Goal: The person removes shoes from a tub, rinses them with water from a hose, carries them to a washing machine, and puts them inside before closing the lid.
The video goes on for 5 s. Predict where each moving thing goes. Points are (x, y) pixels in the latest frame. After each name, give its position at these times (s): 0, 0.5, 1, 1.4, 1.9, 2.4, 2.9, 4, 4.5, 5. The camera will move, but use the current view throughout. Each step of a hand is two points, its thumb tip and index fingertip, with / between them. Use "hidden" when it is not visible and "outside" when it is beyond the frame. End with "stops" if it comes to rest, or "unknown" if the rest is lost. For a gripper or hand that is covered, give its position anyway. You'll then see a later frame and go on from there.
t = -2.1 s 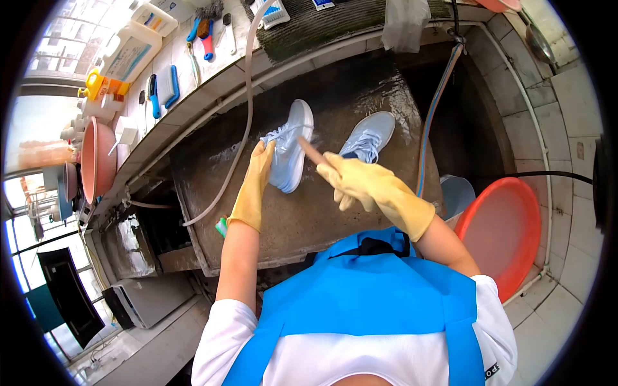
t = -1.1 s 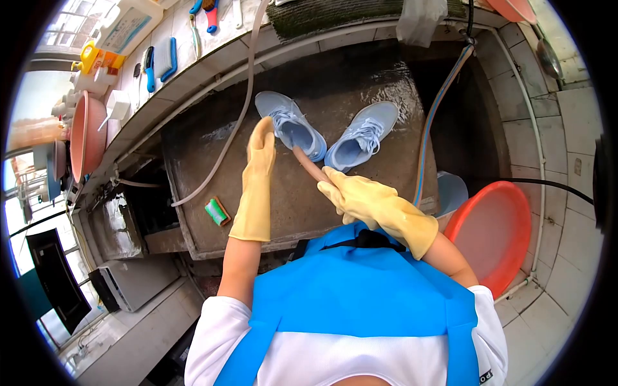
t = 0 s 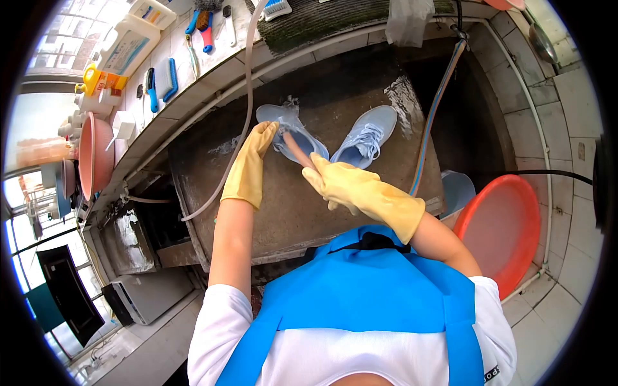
light blue sneaker: (291, 130) (293, 136) (286, 130) (285, 128) (301, 135) (307, 117) (256, 107) (294, 118) (314, 144) (314, 148)
pink hose with blue stripe: (300, 154) (309, 171) (323, 166) (316, 155) (316, 144) (331, 121) (328, 142) (323, 172) (360, 155) (314, 194)
left hand: (277, 121)/(280, 125) (276, 126)/(277, 126) (291, 137)/(298, 137) (272, 124)/(292, 134) (288, 138)/(287, 138) (267, 121)/(288, 125) (243, 103)/(252, 95) (271, 125)/(277, 131) (318, 166)/(310, 146) (320, 157)/(321, 151)
right hand: (309, 174)/(319, 170) (315, 182)/(327, 186) (337, 181)/(347, 183) (332, 174)/(341, 168) (325, 154)/(336, 155) (344, 141)/(351, 132) (344, 167)/(347, 156) (338, 196)/(345, 187) (367, 177)/(375, 164) (329, 212)/(337, 205)

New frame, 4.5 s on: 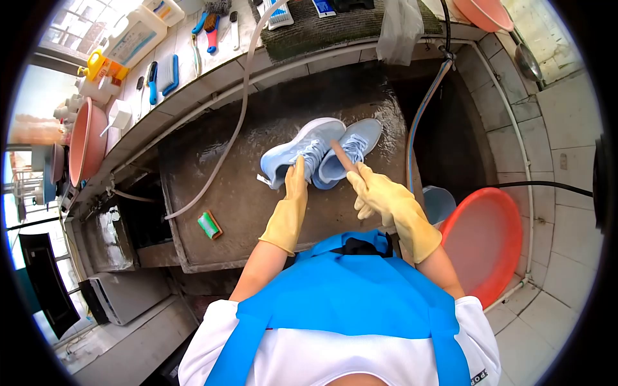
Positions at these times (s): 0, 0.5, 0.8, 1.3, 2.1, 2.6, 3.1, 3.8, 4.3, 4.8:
light blue sneaker: (301, 151) (301, 155) (300, 154) (311, 141) (284, 100) (289, 103) (310, 96) (291, 115) (302, 108) (299, 91)
pink hose with blue stripe: (345, 159) (300, 193) (320, 174) (350, 135) (337, 150) (319, 141) (345, 119) (347, 138) (361, 119) (340, 134)
left hand: (303, 172)/(297, 152) (306, 163)/(307, 159) (309, 159)/(305, 155) (292, 140)/(294, 146) (267, 112)/(279, 103) (277, 111)/(291, 103) (304, 122)/(282, 102) (318, 119)/(309, 105) (292, 108)/(294, 113) (322, 91)/(315, 84)
right hand: (351, 179)/(358, 169) (313, 209)/(321, 205) (334, 189)/(341, 186) (356, 155)/(365, 148) (352, 173)/(350, 164) (337, 169)/(335, 154) (360, 148)/(362, 137) (360, 163)/(364, 148) (375, 146)/(377, 137) (363, 165)/(360, 150)

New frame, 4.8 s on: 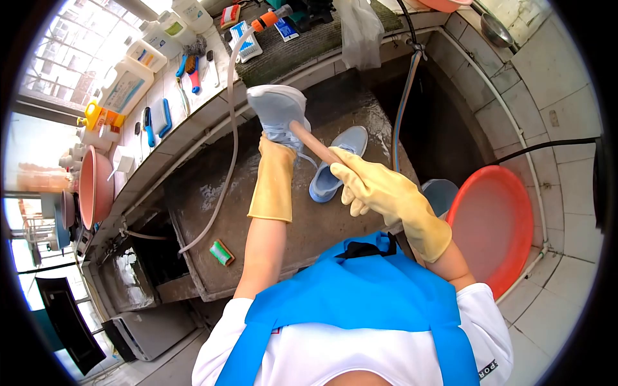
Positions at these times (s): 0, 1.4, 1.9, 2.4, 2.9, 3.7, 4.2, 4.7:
light blue sneaker: (280, 114) (262, 130) (271, 120) (283, 132) (279, 133) (264, 117) (283, 130) (272, 165)
pink hose with blue stripe: (314, 145) (316, 168) (303, 156) (316, 154) (323, 155) (323, 151) (360, 177) (359, 189)
left hand: (300, 110)/(293, 104) (284, 142)/(285, 139) (287, 130)/(285, 125) (295, 137)/(284, 135) (299, 136)/(289, 126) (304, 111)/(292, 105) (257, 131)/(266, 131) (313, 177)/(305, 167)
right hand: (337, 168)/(337, 156) (341, 191)/(335, 182) (330, 181)/(327, 169) (334, 181)/(333, 174) (343, 173)/(349, 162) (348, 175)/(345, 164) (374, 193)/(376, 198) (376, 208)/(376, 200)

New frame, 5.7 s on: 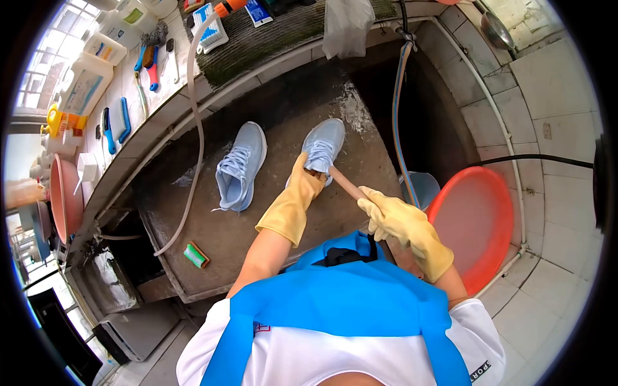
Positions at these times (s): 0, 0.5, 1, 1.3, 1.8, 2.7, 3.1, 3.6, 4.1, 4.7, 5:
light blue sneaker: (320, 152) (320, 157) (311, 160) (315, 154) (306, 126) (273, 126) (256, 125) (261, 165) (293, 207) (284, 170) (278, 169)
pink hose with blue stripe: (345, 182) (322, 200) (348, 183) (356, 166) (353, 167) (329, 183) (337, 174) (322, 142) (362, 185) stops
left hand: (300, 154)/(312, 155) (337, 168)/(332, 154) (324, 160)/(315, 160) (290, 150)/(303, 166) (331, 125)/(325, 122) (282, 121)/(288, 119) (271, 128)/(276, 123) (281, 166)/(284, 158) (263, 206)/(275, 210) (253, 183)/(268, 186) (236, 184)/(220, 188)
right hand: (365, 200)/(367, 192) (346, 221)/(346, 206) (365, 209)/(365, 195) (372, 191)/(373, 177) (377, 196)/(371, 180) (356, 214)/(352, 198) (350, 204)/(349, 190) (332, 110)/(340, 109) (420, 36)/(412, 43) (442, 44)/(437, 47) (455, 91)/(445, 92)

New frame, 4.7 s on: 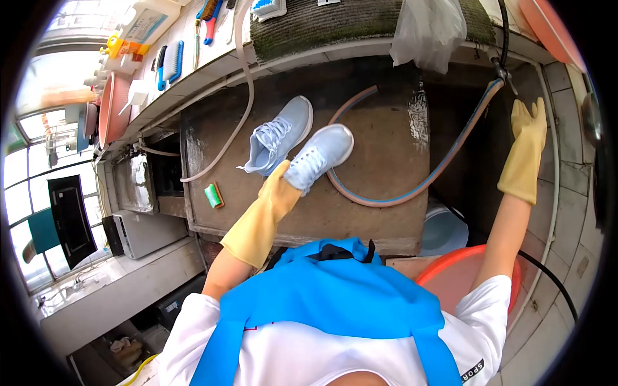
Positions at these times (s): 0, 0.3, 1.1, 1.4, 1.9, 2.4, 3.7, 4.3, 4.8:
light blue sneaker: (278, 136) (278, 136) (300, 192) (339, 192) (335, 185) (337, 175) (306, 120) (299, 113) (292, 114)
light blue sneaker: (317, 158) (311, 154) (311, 154) (311, 154) (311, 154) (312, 147) (340, 64) (333, 59) (322, 60)
left hand: (280, 161)/(296, 167) (263, 155)/(251, 151) (282, 195)/(283, 177) (328, 199)/(324, 193) (298, 190)/(299, 185) (300, 156)/(307, 164) (312, 88)/(335, 89) (310, 89)/(331, 90) (304, 92)/(325, 92)
right hand: (537, 102)/(531, 101) (525, 165)/(516, 157) (465, 219)/(454, 205) (462, 224)/(451, 211) (456, 215)/(445, 206) (461, 203)/(448, 194) (463, 207)/(450, 198) (460, 208)/(447, 200) (457, 210)/(444, 201)

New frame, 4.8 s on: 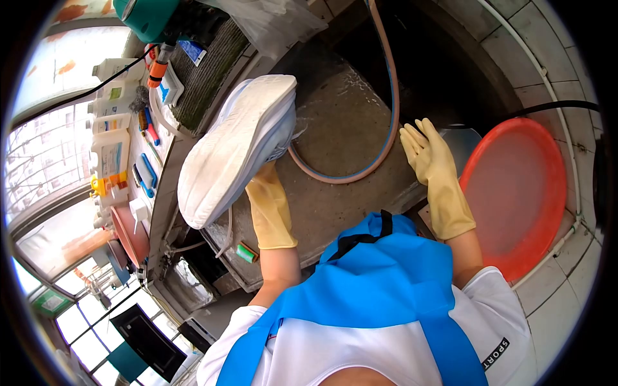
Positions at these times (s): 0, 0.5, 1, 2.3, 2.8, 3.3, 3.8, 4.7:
light blue sneaker: (239, 152) (253, 174) (285, 221) (288, 219) (221, 266) (209, 318) (225, 355) (226, 364)
light blue sneaker: (232, 98) (205, 202) (255, 214) (256, 227) (200, 274) (206, 329) (216, 351) (228, 375)
left hand: (235, 130)/(254, 118) (254, 188)/(252, 182) (251, 226)/(260, 216) (279, 239)/(274, 238) (222, 287)/(225, 281) (217, 328)/(217, 324) (234, 358)/(232, 356) (236, 370)/(236, 371)
right hand: (427, 121)/(416, 123) (426, 133)/(415, 133) (422, 179)/(411, 169) (343, 259)/(349, 242) (318, 218)/(324, 210) (236, 261)/(246, 248) (208, 304)/(215, 296) (204, 323)/(210, 319)

